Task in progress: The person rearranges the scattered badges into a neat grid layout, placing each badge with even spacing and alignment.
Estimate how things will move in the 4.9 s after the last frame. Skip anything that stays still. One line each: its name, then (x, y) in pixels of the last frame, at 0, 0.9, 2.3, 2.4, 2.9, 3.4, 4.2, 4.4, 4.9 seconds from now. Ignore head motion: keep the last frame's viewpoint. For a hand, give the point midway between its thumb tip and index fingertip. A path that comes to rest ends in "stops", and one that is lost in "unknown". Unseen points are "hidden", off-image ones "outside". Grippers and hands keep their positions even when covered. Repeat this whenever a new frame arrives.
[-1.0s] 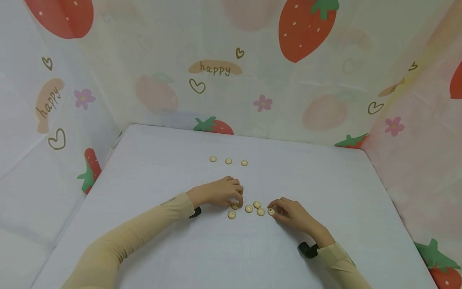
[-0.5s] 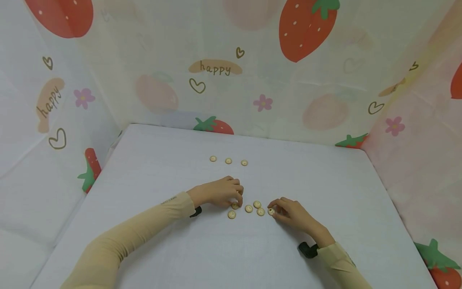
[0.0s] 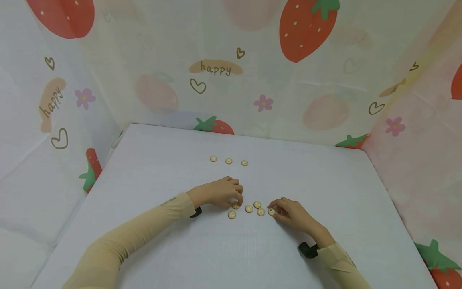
small round gold badge: (235, 206) (237, 205) (241, 182) (242, 181) (243, 175) stops
left hand: (234, 201) (234, 200) (238, 179) (238, 178) (239, 172) (240, 169) stops

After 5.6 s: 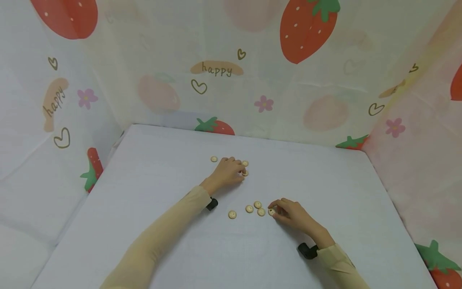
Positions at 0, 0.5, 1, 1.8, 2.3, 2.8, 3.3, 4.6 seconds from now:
small round gold badge: (232, 214) (232, 214) (232, 214) (232, 214) (232, 214) (232, 214) (232, 213) (228, 190)
left hand: (241, 174) (237, 182) (234, 190) (231, 204) (230, 209) (229, 210) (229, 208) (226, 186)

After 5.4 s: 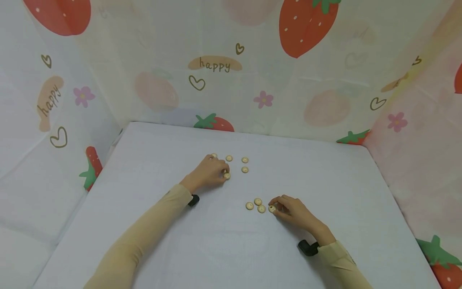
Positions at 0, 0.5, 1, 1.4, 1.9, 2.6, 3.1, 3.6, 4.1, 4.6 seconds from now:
left hand: (225, 173) (225, 169) (226, 167) (226, 167) (228, 166) (228, 167) (228, 167) (231, 166) (238, 176) (241, 188)

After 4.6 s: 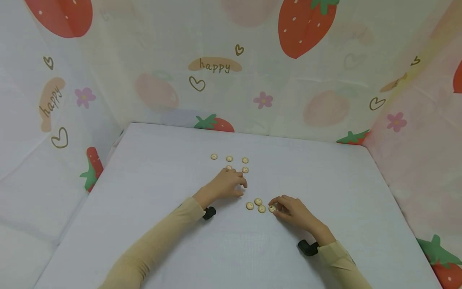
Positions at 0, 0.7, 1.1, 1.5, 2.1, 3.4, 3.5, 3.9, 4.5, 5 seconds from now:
small round gold badge: (250, 206) (250, 206) (250, 206) (250, 205) (245, 202) (225, 188) (223, 187) (217, 182) (214, 175) (213, 170)
left hand: (241, 188) (245, 200) (246, 203) (246, 203) (241, 198) (223, 185) (221, 184) (216, 180) (214, 173) (213, 168)

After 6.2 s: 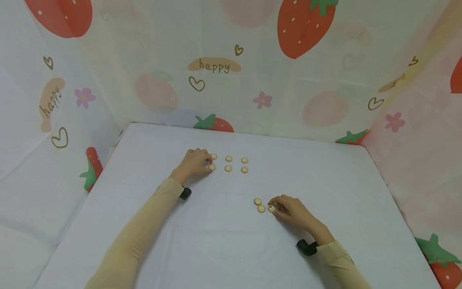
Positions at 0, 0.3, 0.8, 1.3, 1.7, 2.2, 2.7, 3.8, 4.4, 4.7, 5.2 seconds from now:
left hand: (211, 165) (211, 165) (211, 164) (214, 164) (220, 168) (229, 175) (239, 183) (253, 196) stops

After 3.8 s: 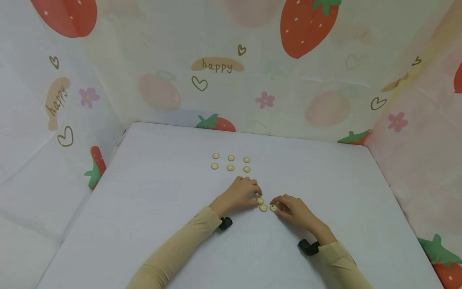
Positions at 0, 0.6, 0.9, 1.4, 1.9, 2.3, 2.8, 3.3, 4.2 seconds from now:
small round gold badge: (260, 201) (260, 200) (259, 200) (258, 199) (255, 198) (251, 196) (242, 191) (230, 185) (213, 178)
left hand: (255, 195) (257, 197) (255, 197) (254, 196) (253, 196) (249, 194) (240, 189) (229, 184) (214, 175)

